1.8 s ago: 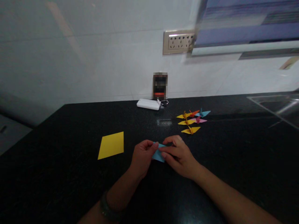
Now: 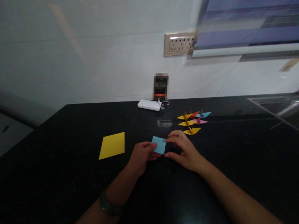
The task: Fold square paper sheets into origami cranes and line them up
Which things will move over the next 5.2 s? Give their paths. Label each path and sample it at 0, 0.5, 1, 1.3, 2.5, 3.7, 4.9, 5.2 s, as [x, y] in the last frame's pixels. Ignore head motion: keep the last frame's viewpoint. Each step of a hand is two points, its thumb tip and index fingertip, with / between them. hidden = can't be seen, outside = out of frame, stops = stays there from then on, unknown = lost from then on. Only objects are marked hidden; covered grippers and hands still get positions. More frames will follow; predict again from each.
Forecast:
light blue origami paper: [159, 145] [160, 145] [163, 146] [162, 147] [165, 147] [163, 141] [166, 148] [165, 147]
left hand: [159, 143]/[159, 146] [160, 143]/[161, 146] [164, 146]/[166, 151] [165, 149]/[166, 153] [163, 147]/[162, 150] [160, 145]/[159, 141] [163, 150]/[163, 146] [163, 149]/[163, 141]
right hand: [167, 154]/[164, 141] [168, 150]/[164, 149] [169, 146]/[167, 148] [168, 146]/[167, 147] [168, 145]/[167, 148] [168, 147]/[165, 147] [163, 153]/[164, 152] [162, 153]/[162, 154]

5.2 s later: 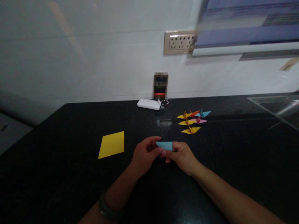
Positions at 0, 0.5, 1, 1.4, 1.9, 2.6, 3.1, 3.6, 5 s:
light blue origami paper: [165, 146] [162, 149] [161, 151] [160, 152] [160, 154] [162, 155] [161, 156] [164, 151] [163, 144]
left hand: [163, 148]/[163, 140] [160, 143]/[164, 144] [162, 144]/[164, 143] [160, 143]/[163, 144] [161, 144]/[162, 148] [161, 144]/[162, 149] [158, 141]/[160, 153] [163, 147]/[162, 152] [167, 152]/[164, 154]
right hand: [161, 152]/[161, 153] [164, 148]/[165, 146] [165, 150]/[160, 147] [165, 153]/[159, 149] [166, 151]/[162, 154] [160, 154]/[164, 161] [159, 156]/[164, 163] [158, 156]/[163, 161] [166, 144]/[165, 144]

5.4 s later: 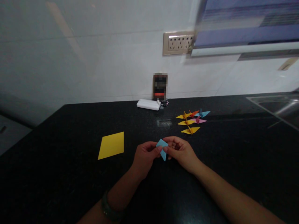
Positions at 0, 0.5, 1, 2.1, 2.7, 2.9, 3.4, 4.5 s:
light blue origami paper: [163, 149] [164, 151] [165, 154] [164, 155] [165, 155] [167, 152] [163, 152] [164, 152]
left hand: [163, 147]/[163, 146] [163, 148]/[163, 145] [163, 150]/[162, 147] [164, 149]/[162, 152] [167, 154]/[165, 160] [166, 151]/[164, 156] [167, 150]/[167, 155] [163, 149]/[160, 147]
right hand: [163, 147]/[163, 144] [163, 147]/[164, 147] [166, 150]/[166, 150] [164, 148]/[165, 152] [163, 148]/[165, 152] [165, 144]/[169, 151] [166, 151]/[165, 149] [165, 148]/[166, 146]

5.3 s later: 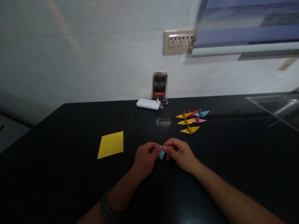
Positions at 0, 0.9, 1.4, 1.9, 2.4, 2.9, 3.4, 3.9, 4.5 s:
light blue origami paper: [162, 152] [162, 150] [165, 145] [161, 145] [162, 144] [160, 143] [162, 144] stops
left hand: [162, 147]/[163, 151] [164, 151]/[165, 154] [164, 149]/[164, 150] [160, 143]/[160, 145] [165, 150]/[164, 146] [163, 147]/[163, 148] [164, 148]/[164, 150] stops
right hand: [163, 147]/[164, 148] [163, 146]/[165, 150] [164, 146]/[164, 136] [163, 148]/[166, 144] [166, 144]/[166, 146] stops

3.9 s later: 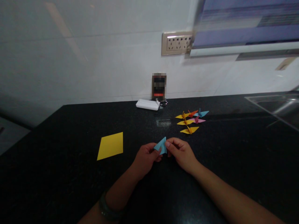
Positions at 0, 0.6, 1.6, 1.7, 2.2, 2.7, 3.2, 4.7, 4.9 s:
light blue origami paper: [161, 146] [162, 146] [164, 142] [163, 142] [164, 144] [161, 144] [158, 147] [156, 147] [162, 153]
left hand: [163, 148]/[163, 152] [163, 147]/[164, 151] [162, 147]/[164, 141] [161, 147]/[164, 140] [164, 151]/[165, 141] [164, 147]/[164, 143] [160, 145]/[162, 144] [154, 141]/[158, 138] [160, 145]/[166, 142]
right hand: [165, 143]/[164, 147] [165, 144]/[164, 146] [167, 142]/[167, 144] [167, 141]/[165, 143] [168, 141]/[167, 143] [164, 150]/[162, 153] [163, 153]/[161, 156] [165, 154]/[160, 152] [162, 149]/[163, 145]

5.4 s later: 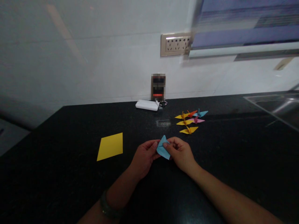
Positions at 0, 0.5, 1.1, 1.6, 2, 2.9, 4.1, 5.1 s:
left hand: [158, 141]/[162, 141] [162, 146]/[167, 143] [160, 143]/[161, 139] [164, 148]/[166, 144] [160, 146]/[162, 146] [162, 147]/[162, 148] [162, 147]/[163, 150] [160, 146]/[161, 148]
right hand: [164, 143]/[165, 146] [163, 147]/[165, 144] [161, 150]/[160, 144] [164, 145]/[165, 146] [161, 151]/[162, 142] [164, 147]/[166, 148] [163, 145]/[165, 151] [162, 148]/[164, 156]

